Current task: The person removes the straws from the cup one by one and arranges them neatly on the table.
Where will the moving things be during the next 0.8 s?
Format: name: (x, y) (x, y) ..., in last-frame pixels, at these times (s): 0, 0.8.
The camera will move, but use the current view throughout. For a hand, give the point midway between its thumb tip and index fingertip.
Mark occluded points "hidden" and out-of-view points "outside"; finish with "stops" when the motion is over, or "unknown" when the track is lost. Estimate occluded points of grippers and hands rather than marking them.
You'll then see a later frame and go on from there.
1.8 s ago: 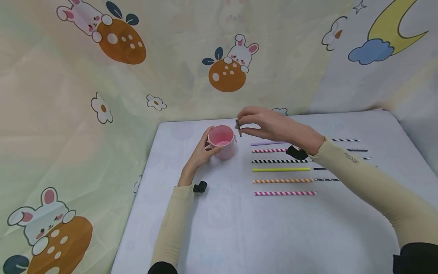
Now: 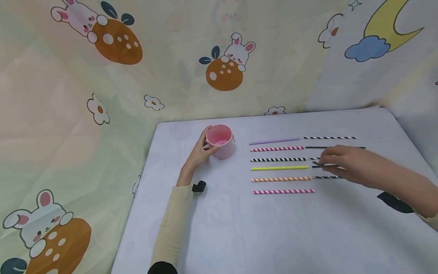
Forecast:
black patterned straw: (322, 164) (347, 189)
right hand: (328, 173) (354, 194)

